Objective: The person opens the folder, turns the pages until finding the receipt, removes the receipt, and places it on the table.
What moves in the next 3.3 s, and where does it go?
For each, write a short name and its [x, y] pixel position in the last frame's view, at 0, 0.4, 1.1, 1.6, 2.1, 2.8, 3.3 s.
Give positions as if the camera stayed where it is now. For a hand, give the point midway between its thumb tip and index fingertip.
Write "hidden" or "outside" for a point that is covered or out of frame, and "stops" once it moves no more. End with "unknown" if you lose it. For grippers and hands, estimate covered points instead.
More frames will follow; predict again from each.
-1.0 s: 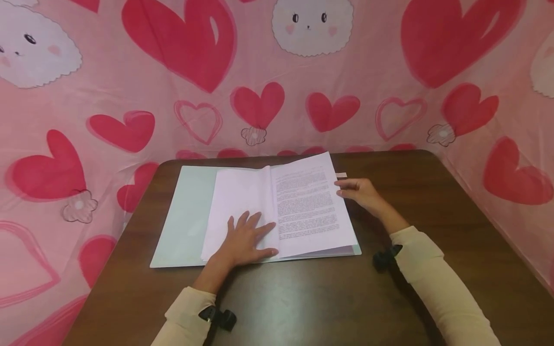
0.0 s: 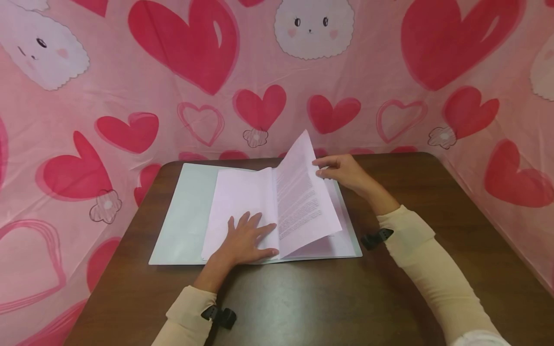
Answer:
white page with dense printed text: [304, 199] [295, 197] [292, 199] [294, 203] [296, 203] [274, 203] hidden
right hand: [316, 167] [300, 163] [290, 161] [290, 163] [291, 163] [298, 167] unknown

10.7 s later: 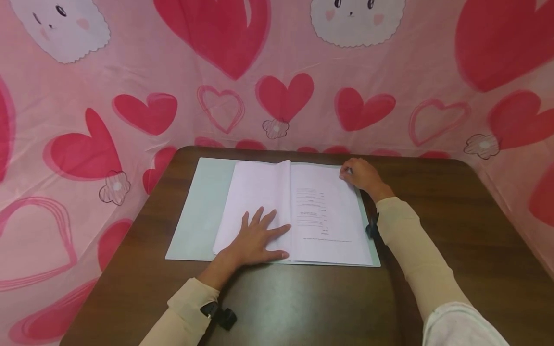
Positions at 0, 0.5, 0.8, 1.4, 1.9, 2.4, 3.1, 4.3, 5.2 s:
right hand: [342, 173] [343, 173] [342, 173] [343, 172] [346, 174] [348, 177] [350, 182] [353, 189] [354, 194]

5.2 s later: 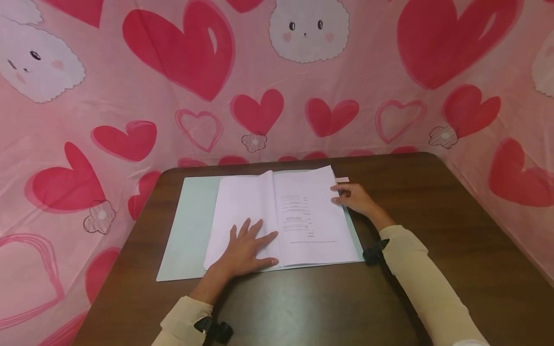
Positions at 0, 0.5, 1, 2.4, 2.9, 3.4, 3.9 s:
white page with sparse printed lines: [312, 215] [311, 215] [312, 215] [311, 208] [308, 205] [305, 203] hidden
right hand: [333, 195] [334, 197] [335, 196] [327, 178] [320, 174] [314, 171] unknown

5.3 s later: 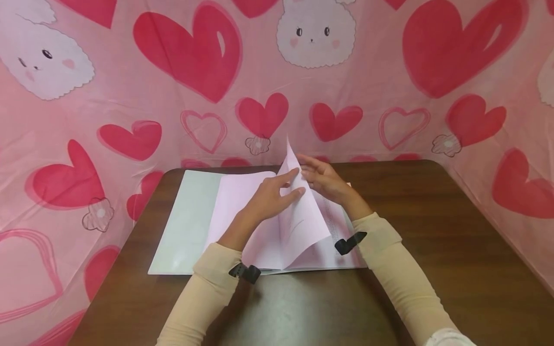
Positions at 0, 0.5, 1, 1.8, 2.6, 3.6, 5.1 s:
white page with sparse printed lines: [300, 210] [294, 212] [290, 210] [267, 206] [253, 211] [245, 219] [245, 223]
left hand: [301, 179] [298, 171] [284, 172] [259, 177] [237, 187] [221, 206] [222, 225]
right hand: [299, 166] [296, 166] [294, 169] [312, 175] [333, 209] [334, 219] [334, 218]

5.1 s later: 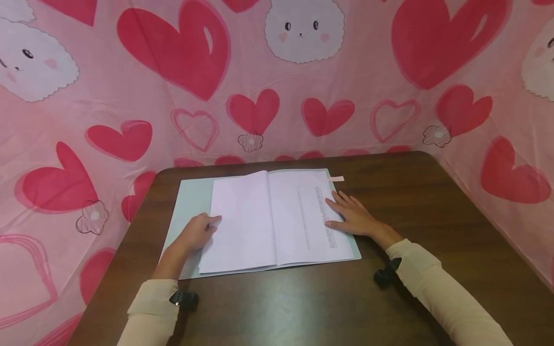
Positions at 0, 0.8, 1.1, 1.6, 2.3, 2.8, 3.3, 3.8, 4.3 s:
left hand: [217, 223] [231, 223] [239, 223] [254, 226] [271, 235] unknown

